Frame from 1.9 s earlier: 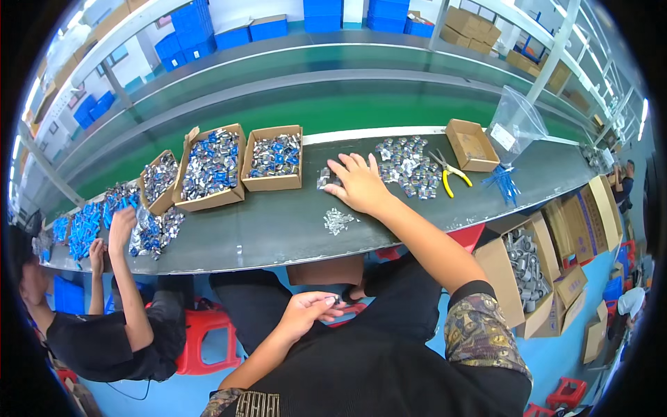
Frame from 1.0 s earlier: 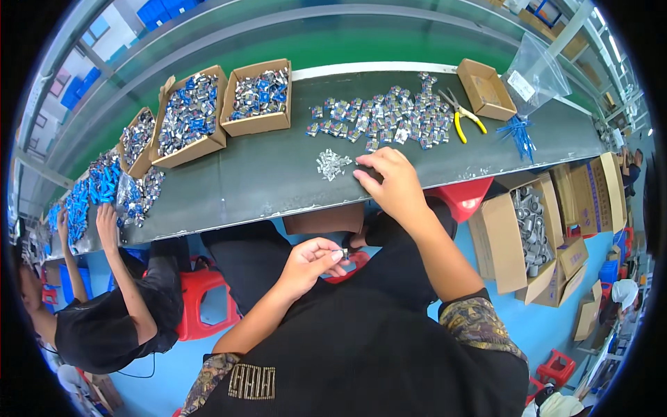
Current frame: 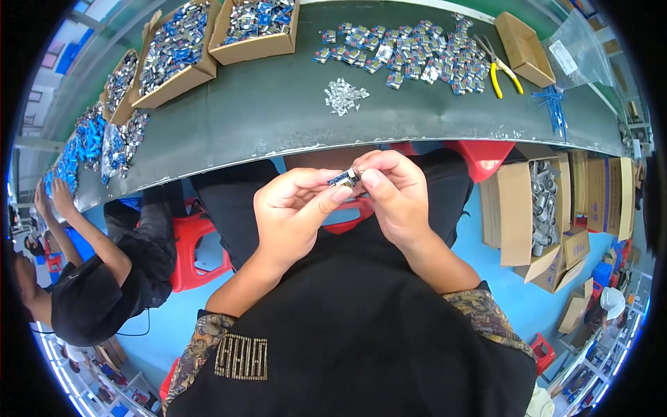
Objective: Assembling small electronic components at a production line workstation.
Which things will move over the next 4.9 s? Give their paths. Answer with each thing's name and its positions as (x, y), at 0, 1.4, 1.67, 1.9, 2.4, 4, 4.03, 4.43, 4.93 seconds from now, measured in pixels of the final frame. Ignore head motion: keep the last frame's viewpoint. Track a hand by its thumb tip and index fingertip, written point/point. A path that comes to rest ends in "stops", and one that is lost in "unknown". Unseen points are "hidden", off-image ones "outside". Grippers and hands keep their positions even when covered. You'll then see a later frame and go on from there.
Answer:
small blue circuit board with metal connector: (344, 179) (344, 182) (334, 172) (335, 170) (336, 168) (333, 162) stops
left hand: (338, 191)/(338, 173) (338, 187)/(342, 181) (325, 176)/(331, 173) (326, 174)/(332, 171) stops
right hand: (372, 175)/(364, 170) (355, 174)/(348, 173) (346, 183)/(342, 189) (341, 185)/(337, 193) (341, 182)/(338, 194) (341, 174)/(338, 187) (341, 173)/(338, 186) (341, 169)/(333, 181) (341, 170)/(332, 180)

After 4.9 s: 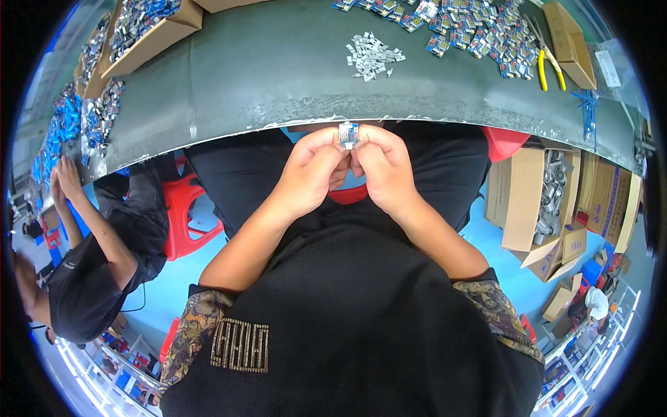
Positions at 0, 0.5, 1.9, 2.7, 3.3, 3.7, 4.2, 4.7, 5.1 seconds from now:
small blue circuit board with metal connector: hidden hidden outside (437, 193) hidden hidden hidden hidden hidden
left hand: (341, 144)/(354, 154) (343, 157)/(344, 178) (334, 148)/(326, 151) (318, 157)/(316, 154) (281, 217)/(280, 204) (303, 219)/(304, 208) (322, 144)/(324, 142) (246, 170)/(249, 172) (283, 191)/(292, 180)
right hand: (358, 145)/(347, 159) (366, 148)/(364, 169) outside (460, 180)/(444, 179) (394, 128)/(381, 132) (307, 103)/(302, 114) (342, 99)/(336, 110) (440, 143)/(428, 144) (516, 165)/(526, 150)

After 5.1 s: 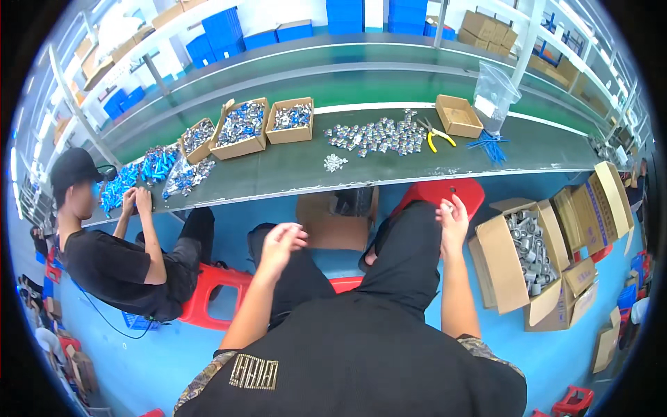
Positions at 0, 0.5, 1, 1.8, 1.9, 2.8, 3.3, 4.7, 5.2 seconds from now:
small blue circuit board with metal connector: hidden (337, 271) (330, 264) (332, 218) (330, 218) (314, 219) (323, 227) (331, 209) (334, 203)
left hand: (292, 229)/(298, 229) (331, 262)/(337, 272) (325, 262)/(329, 265) (324, 217)/(332, 217) (323, 217)/(329, 217) (308, 223)/(312, 219) (322, 234)/(322, 227) (324, 207)/(330, 211) (329, 208)/(333, 215)
right hand: (440, 208)/(447, 198) (336, 277)/(337, 265) (330, 271)/(329, 258) (346, 173)/(348, 167) (348, 174)/(349, 168) (335, 182)/(334, 182) (336, 223)/(330, 225) (335, 218)/(331, 223) (339, 208)/(336, 215)

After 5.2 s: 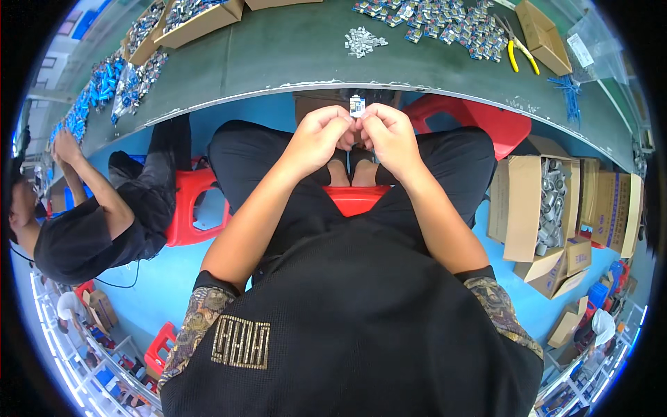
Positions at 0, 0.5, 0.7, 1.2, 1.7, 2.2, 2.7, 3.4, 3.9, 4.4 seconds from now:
small blue circuit board with metal connector: (356, 106) (356, 98) (356, 98) (356, 101) (358, 121) (355, 111) (355, 109) (357, 107) (302, 24) hidden
left hand: (348, 115)/(354, 126) (348, 107)/(349, 123) (349, 107)/(346, 121) (353, 112)/(352, 124) (351, 130)/(357, 144) (351, 120)/(352, 135) (350, 120)/(357, 128) (350, 116)/(352, 129) (293, 28)/(295, 30) outside
right hand: (365, 116)/(359, 127) (364, 108)/(360, 120) (364, 108)/(361, 120) (365, 111)/(364, 123) (364, 130)/(357, 140) (363, 122)/(365, 134) (363, 119)/(363, 129) (367, 118)/(364, 127) (406, 52)/(411, 44) (418, 57)/(424, 41)

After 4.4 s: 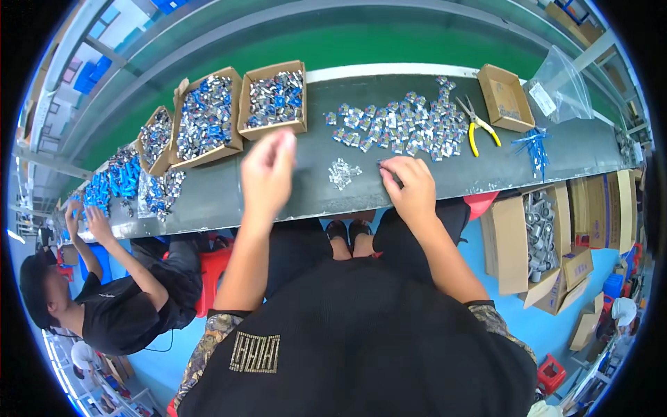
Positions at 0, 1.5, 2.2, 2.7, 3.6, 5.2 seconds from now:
small blue circuit board with metal connector: (381, 164) (339, 220) (327, 212) (333, 216) (338, 216) (344, 225)
left hand: (294, 141)/(291, 132) (331, 214)/(344, 213) (315, 206)/(334, 209) (336, 223)/(339, 208) (336, 224)/(339, 211) (338, 227)/(341, 229)
right hand: (385, 173)/(388, 160) (361, 211)/(360, 202) (356, 216)/(357, 210) (354, 212)/(348, 210) (353, 216)/(348, 212) (348, 236)/(349, 244)

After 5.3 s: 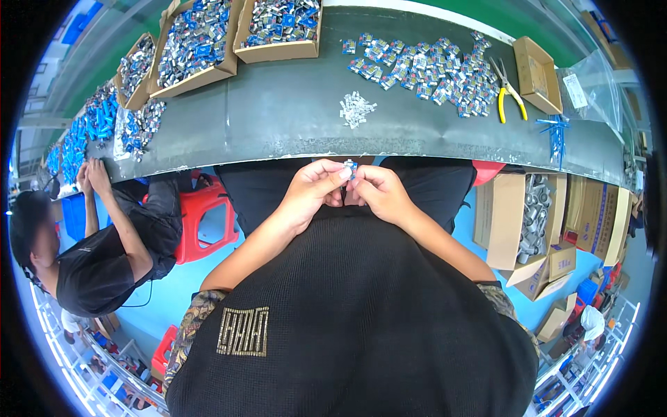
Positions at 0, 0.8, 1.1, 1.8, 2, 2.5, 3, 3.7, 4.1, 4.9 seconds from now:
small blue circuit board with metal connector: (351, 169) (351, 167) (350, 167) (351, 166) (351, 170) (308, 95) hidden hidden hidden hidden
small blue circuit board with metal connector: hidden hidden hidden hidden hidden hidden hidden (357, 151) (343, 158) (340, 149)
left hand: (344, 171)/(346, 175) (345, 177)/(346, 191) (346, 177)/(350, 188) (346, 174)/(353, 182) (346, 175)/(351, 188) (310, 105)/(311, 115) (313, 64)/(308, 67) (350, 146)/(353, 137) (336, 153)/(341, 148) (337, 155)/(340, 149)
right hand: (354, 182)/(353, 192) (357, 175)/(356, 189) (357, 173)/(353, 184) (358, 174)/(355, 184) (358, 178)/(357, 191) (372, 158)/(371, 162) (386, 111)/(388, 96) (369, 160)/(364, 142) (385, 120)/(385, 109) (368, 142)/(365, 140)

